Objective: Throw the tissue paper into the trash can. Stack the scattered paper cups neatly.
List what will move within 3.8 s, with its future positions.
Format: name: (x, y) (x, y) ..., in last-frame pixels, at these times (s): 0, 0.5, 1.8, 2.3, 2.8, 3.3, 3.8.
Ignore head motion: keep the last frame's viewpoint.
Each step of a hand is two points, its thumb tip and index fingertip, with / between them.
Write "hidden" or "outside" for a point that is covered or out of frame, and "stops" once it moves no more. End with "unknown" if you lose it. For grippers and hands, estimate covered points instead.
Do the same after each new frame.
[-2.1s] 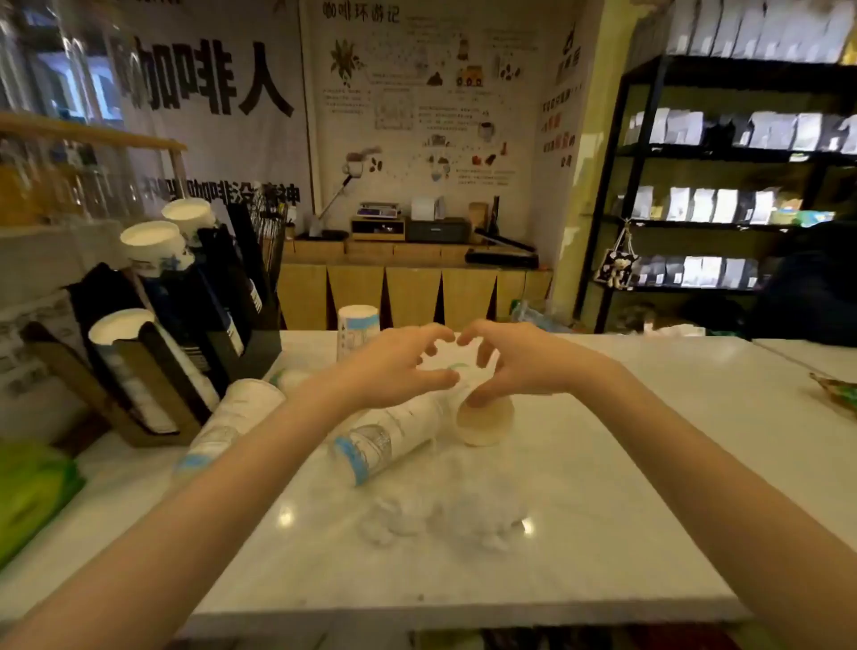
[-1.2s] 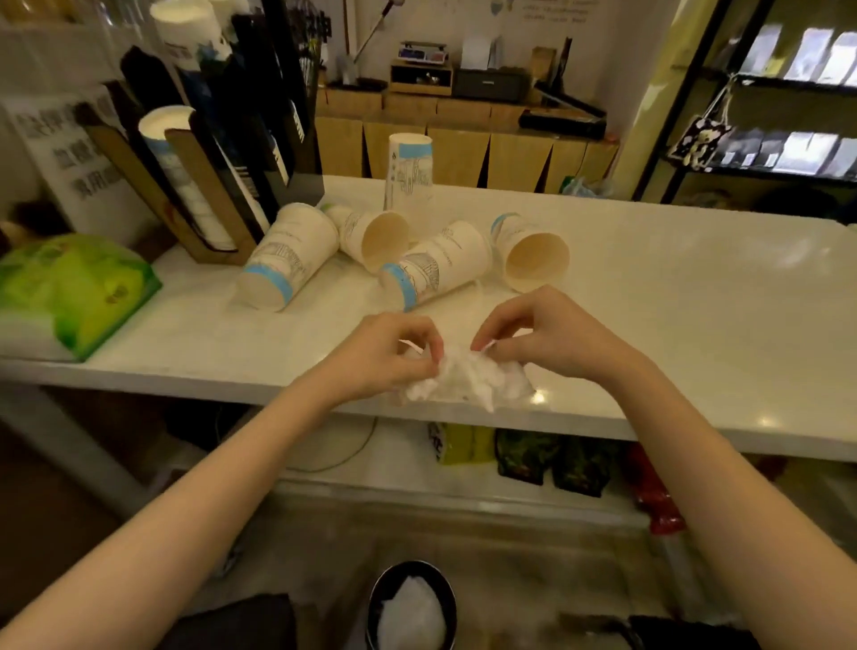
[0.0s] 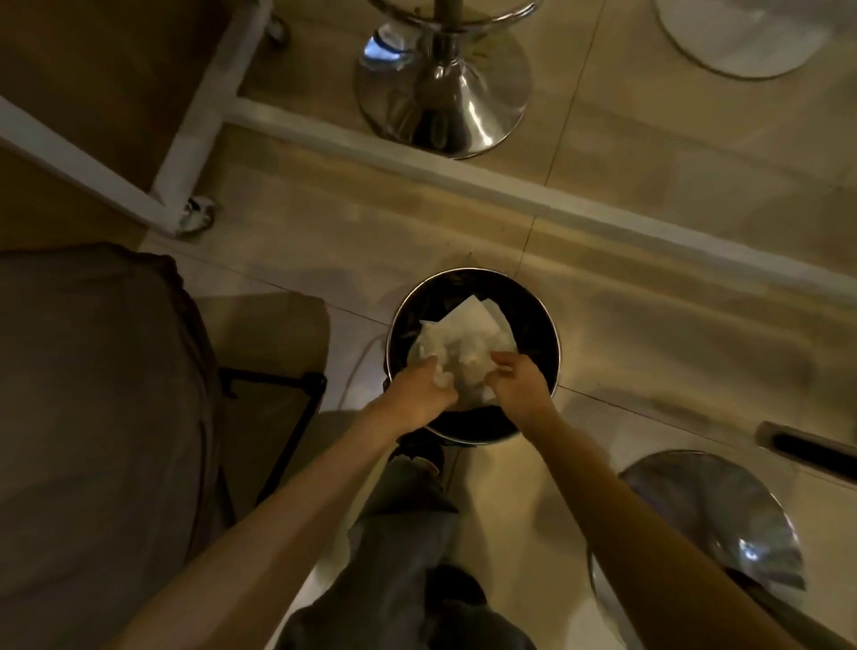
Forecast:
left hand: (456, 391)/(449, 363) (468, 417)/(457, 298) unknown
right hand: (491, 376)/(491, 356) (544, 352)/(529, 317) unknown

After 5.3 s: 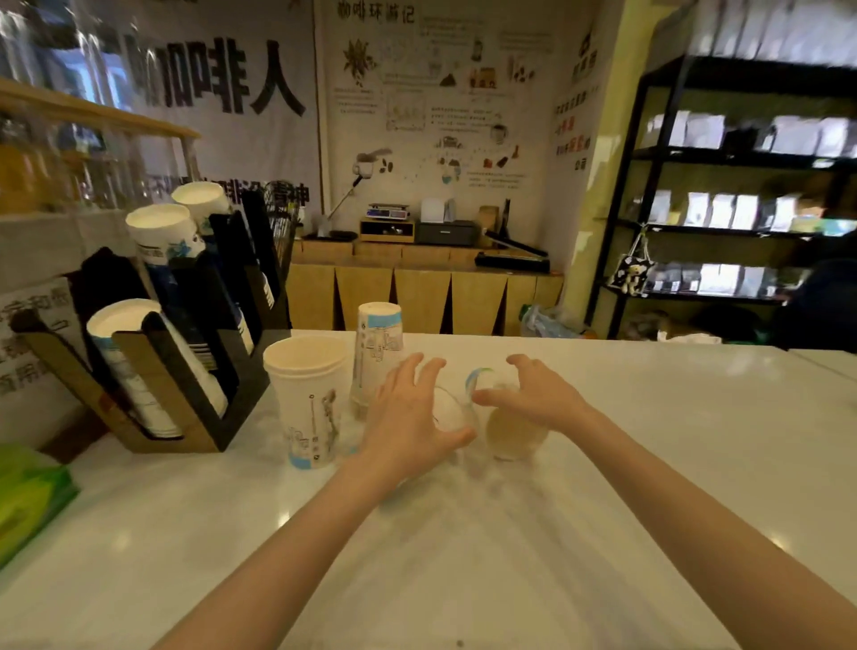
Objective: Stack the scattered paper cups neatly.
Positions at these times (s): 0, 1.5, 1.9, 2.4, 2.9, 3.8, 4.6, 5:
white and blue paper cup: (309, 405) (309, 405) (309, 417) (314, 415) (333, 390) (427, 221) (381, 330) (380, 333)
white and blue paper cup: (431, 426) (299, 322) (314, 360) hidden hidden hidden hidden hidden
white and blue paper cup: (506, 415) (382, 199) (315, 301) (306, 342) (333, 314) hidden hidden hidden
short stack of paper cups: (378, 357) (378, 357) (378, 357) (378, 357) (378, 357) (378, 357) (393, 398) (396, 399)
left hand: (476, 424)/(443, 351) (325, 334)/(256, 269) (341, 360)/(304, 318) (327, 367)/(295, 335) (352, 343)/(325, 316) (407, 275)/(352, 244) (397, 378)/(357, 361) (400, 379)/(362, 362)
right hand: (469, 394)/(508, 359) (421, 138)/(466, 127) (291, 273)/(327, 221) (275, 352)/(301, 301) (338, 402)/(330, 341) (428, 199)/(453, 162) (367, 314)/(382, 279) (386, 366)/(386, 333)

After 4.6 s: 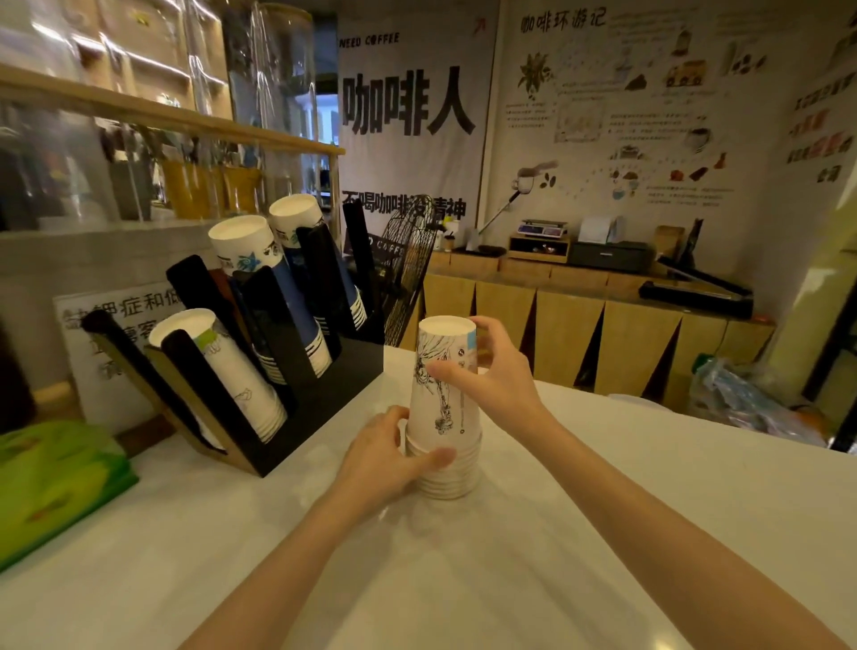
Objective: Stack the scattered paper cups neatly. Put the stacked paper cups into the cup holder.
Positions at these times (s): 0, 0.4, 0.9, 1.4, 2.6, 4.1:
white and blue paper cup: (446, 382) (448, 383) (440, 386) (446, 337) (95, 189) (149, 316)
short stack of paper cups: (443, 476) (445, 479) (443, 480) (406, 426) (114, 329) hidden
left hand: (458, 449)/(421, 411) (460, 452)/(425, 413) (454, 453)/(423, 404) (426, 395)/(379, 344) (104, 297)/(130, 229) (164, 290)/(137, 235)
right hand: (427, 362)/(461, 317) (445, 430)/(464, 382) (443, 447)/(456, 413) (432, 394)/(439, 375) (118, 273)/(169, 215) (239, 322)/(260, 317)

